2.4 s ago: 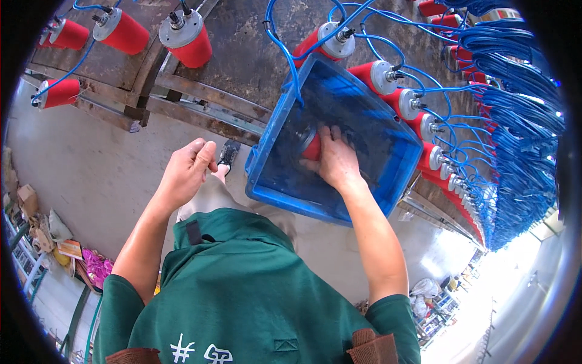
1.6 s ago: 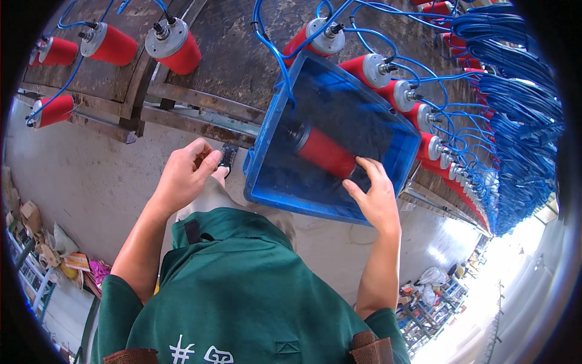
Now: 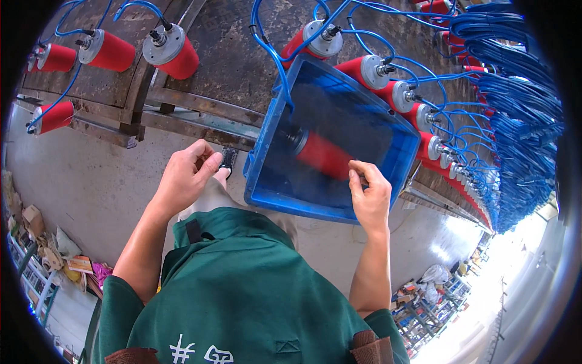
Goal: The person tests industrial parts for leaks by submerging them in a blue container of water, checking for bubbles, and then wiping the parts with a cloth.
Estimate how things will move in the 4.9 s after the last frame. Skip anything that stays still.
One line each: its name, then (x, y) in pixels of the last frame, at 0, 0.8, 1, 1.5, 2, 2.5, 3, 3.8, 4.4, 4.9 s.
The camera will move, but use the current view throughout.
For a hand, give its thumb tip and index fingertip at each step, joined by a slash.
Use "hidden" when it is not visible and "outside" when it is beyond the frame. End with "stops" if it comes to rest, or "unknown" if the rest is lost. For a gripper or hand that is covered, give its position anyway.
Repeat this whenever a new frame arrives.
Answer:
red cylinder with silver cap and blue hose: (323, 155) (323, 155) (319, 153) (313, 151) (312, 174) (308, 170) (309, 170) (310, 172) (312, 176) (310, 159)
left hand: (218, 155)/(212, 162) (219, 155)/(211, 161) (222, 155)/(214, 159) (273, 156)/(270, 139) (279, 166)/(280, 157) (271, 161)/(268, 148) (283, 151)/(262, 156) (285, 161)/(267, 164) (282, 168)/(276, 164) (245, 113)/(242, 147)
right hand: (354, 171)/(353, 163) (333, 170)/(340, 150) (315, 172)/(327, 134) (309, 174)/(320, 130) (307, 197)/(313, 150) (306, 193)/(314, 141) (305, 198)/(314, 144) (310, 194)/(315, 144) (310, 198)/(317, 146) (310, 181)/(317, 137)

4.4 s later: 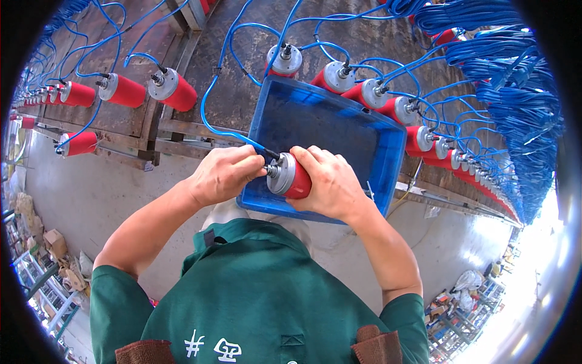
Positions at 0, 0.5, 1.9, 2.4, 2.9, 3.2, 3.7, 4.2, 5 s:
red cylinder with silver cap and blue hose: (290, 177) (293, 165) (312, 163) stops
left hand: (263, 172)/(257, 168) (226, 129)/(232, 160) (198, 176)/(202, 187) (199, 174)/(202, 183) (199, 169)/(201, 177) (192, 164)/(195, 172) (187, 167)/(190, 170) (224, 160)/(219, 153) (298, 138)/(300, 127)
right hand: (296, 199)/(293, 151) (300, 186)/(298, 145) (322, 184)/(329, 147) (338, 194)/(347, 172) (364, 191)/(365, 186) (392, 188)/(392, 180) (400, 191)/(404, 177) (409, 196)/(412, 183) (408, 200)/(410, 189)

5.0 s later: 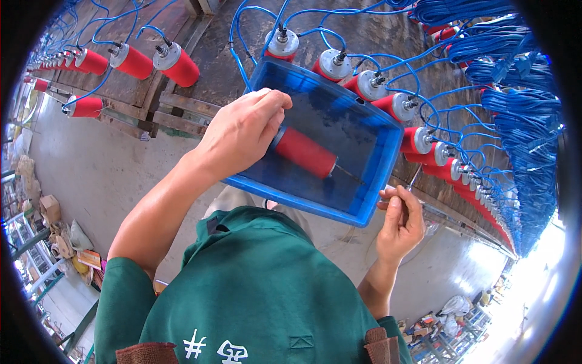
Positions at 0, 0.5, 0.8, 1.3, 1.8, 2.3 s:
red cylinder with silver cap and blue hose: (305, 152) (305, 152) (305, 152) (305, 152) (305, 152) (291, 143)
left hand: (281, 113)/(285, 103) (230, 148)/(230, 154) (240, 147)/(238, 153) (245, 145)/(240, 153) (246, 143)/(241, 150) (248, 145)/(244, 148)
right hand: (396, 198)/(399, 186) (377, 194)/(379, 185) (378, 197)/(380, 189) (376, 195)/(377, 188) (325, 168)/(323, 153) (291, 163)/(301, 125)

